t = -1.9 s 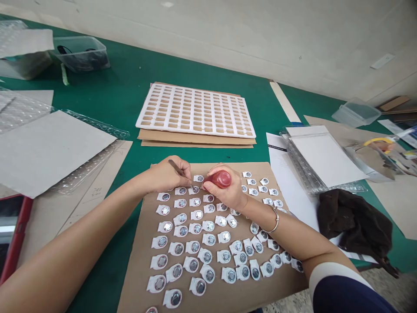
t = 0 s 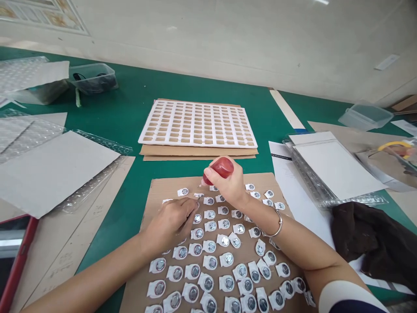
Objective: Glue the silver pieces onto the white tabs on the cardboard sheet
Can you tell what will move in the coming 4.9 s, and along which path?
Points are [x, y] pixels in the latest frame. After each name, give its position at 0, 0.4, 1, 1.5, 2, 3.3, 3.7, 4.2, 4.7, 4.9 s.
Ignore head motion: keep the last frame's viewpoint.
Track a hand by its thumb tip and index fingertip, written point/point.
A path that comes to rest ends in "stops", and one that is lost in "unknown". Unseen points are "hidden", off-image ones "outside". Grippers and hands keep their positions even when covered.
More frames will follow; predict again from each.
red squeeze glue bottle: [220, 170] [227, 164] [397, 137] outside outside outside outside outside outside outside
metal tweezers: [187, 217] [179, 204] [201, 188] [206, 178] [205, 185] [202, 190] stops
white tab with silver piece: [199, 196] [199, 190] [203, 192] [209, 192] [209, 192] [209, 193] [208, 193] stops
left hand: [183, 214]/[188, 216] [177, 200]/[179, 198] [191, 196]/[195, 193] [198, 186]/[188, 192] [193, 191]/[194, 191] [193, 192]/[188, 195] stops
right hand: [192, 172]/[200, 170] [203, 162]/[206, 164] [337, 110]/[295, 128] [384, 130]/[347, 148] outside/[368, 146] outside outside outside unknown

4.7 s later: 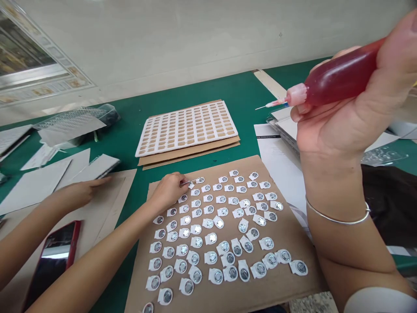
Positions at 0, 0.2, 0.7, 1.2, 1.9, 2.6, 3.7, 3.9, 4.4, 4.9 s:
red squeeze glue bottle: [352, 73] [353, 73] [357, 69] [366, 73] [261, 132] [239, 145] [242, 165] stops
metal tweezers: [188, 183] [188, 182] [187, 176] [187, 182] [165, 167] [177, 170] [181, 168] stops
left hand: [175, 186]/[174, 189] [175, 186]/[175, 189] [180, 183]/[179, 187] [178, 188]/[176, 185] [153, 178]/[157, 166] [176, 194]/[173, 188] [173, 188]/[177, 187] stops

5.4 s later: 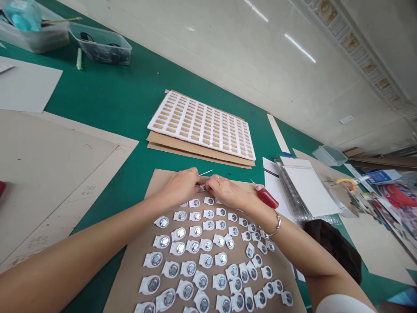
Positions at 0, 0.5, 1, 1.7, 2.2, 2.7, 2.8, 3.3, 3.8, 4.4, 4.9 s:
metal tweezers: [205, 173] [205, 173] [205, 174] [205, 174] [205, 175] [206, 175] [206, 175] [206, 176] [206, 175] [204, 174] [166, 134]
left hand: [190, 188]/[189, 192] [189, 188]/[187, 193] [188, 189]/[188, 191] [189, 188]/[188, 193] [190, 188]/[187, 193] [190, 189]/[187, 193] [190, 189]/[187, 193] [191, 188]/[188, 193] [188, 191]/[189, 194] [193, 191]/[188, 192] [157, 144]/[159, 140]
right hand: [199, 190]/[196, 194] [200, 189]/[195, 192] [196, 189]/[193, 190] [202, 188]/[198, 191] [199, 189]/[195, 192] [198, 188]/[196, 192] [198, 188]/[196, 192] [199, 189]/[197, 193] [197, 190]/[198, 192] [206, 187]/[205, 189] [261, 203]/[263, 193]

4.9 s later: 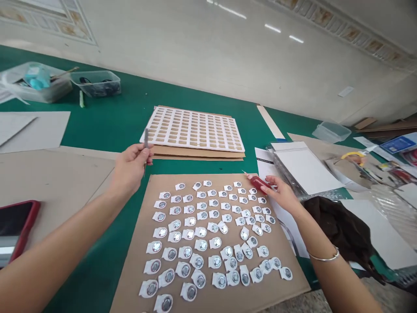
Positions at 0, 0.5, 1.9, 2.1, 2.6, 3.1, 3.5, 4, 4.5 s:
red squeeze glue bottle: [260, 183] [278, 176] [226, 140] [221, 142] [209, 153] [202, 165] stops
metal tweezers: [146, 143] hidden [189, 196] [189, 194] [191, 193] [194, 201] stops
right hand: [250, 188]/[253, 180] [269, 176]/[261, 173] [227, 131]/[212, 138] [217, 134]/[209, 141] [194, 155]/[196, 159] [182, 176]/[188, 171] stops

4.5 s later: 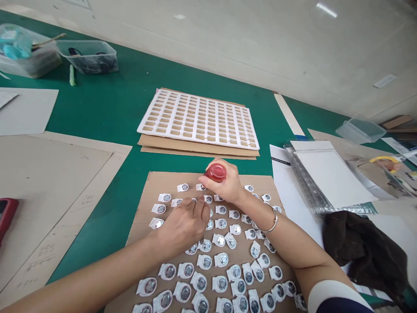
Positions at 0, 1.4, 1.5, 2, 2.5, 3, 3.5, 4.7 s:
red squeeze glue bottle: [215, 173] [217, 171] [217, 171] [219, 171] [241, 147] [236, 187] [233, 187] [230, 194]
metal tweezers: [202, 210] [202, 209] [202, 209] [201, 209] [194, 190] [191, 182] stops
left hand: [186, 213]/[193, 210] [186, 212]/[193, 211] [186, 212]/[192, 212] [184, 211]/[192, 212] [189, 191]/[189, 197] [188, 187]/[186, 192] stops
right hand: [187, 183]/[195, 177] [189, 177]/[197, 173] [190, 177]/[198, 173] [191, 177]/[199, 173] [218, 147]/[220, 139] [212, 190]/[217, 181] [211, 191]/[215, 181] [206, 199]/[211, 186]

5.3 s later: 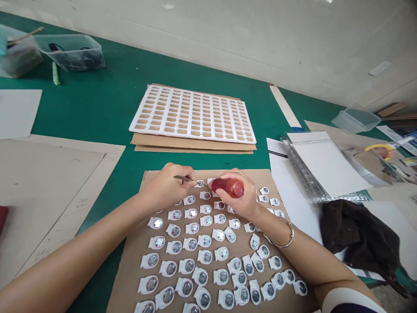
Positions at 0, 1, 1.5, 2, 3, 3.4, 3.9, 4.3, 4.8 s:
red squeeze glue bottle: [228, 187] [227, 188] [226, 189] [224, 189] [249, 181] [236, 186] [227, 189] stops
metal tweezers: [186, 178] [185, 178] [185, 177] [185, 178] [196, 218] [201, 225] [205, 221] stops
left hand: [183, 184]/[182, 189] [183, 183]/[182, 189] [183, 183]/[182, 189] [183, 183]/[182, 188] [190, 213]/[197, 210] [190, 221]/[199, 220] [188, 228]/[196, 223] stops
right hand: [205, 193]/[209, 181] [205, 194]/[208, 182] [202, 196]/[206, 183] [201, 196]/[205, 183] [225, 185]/[231, 175] [210, 193]/[217, 182] [200, 199]/[207, 187] stops

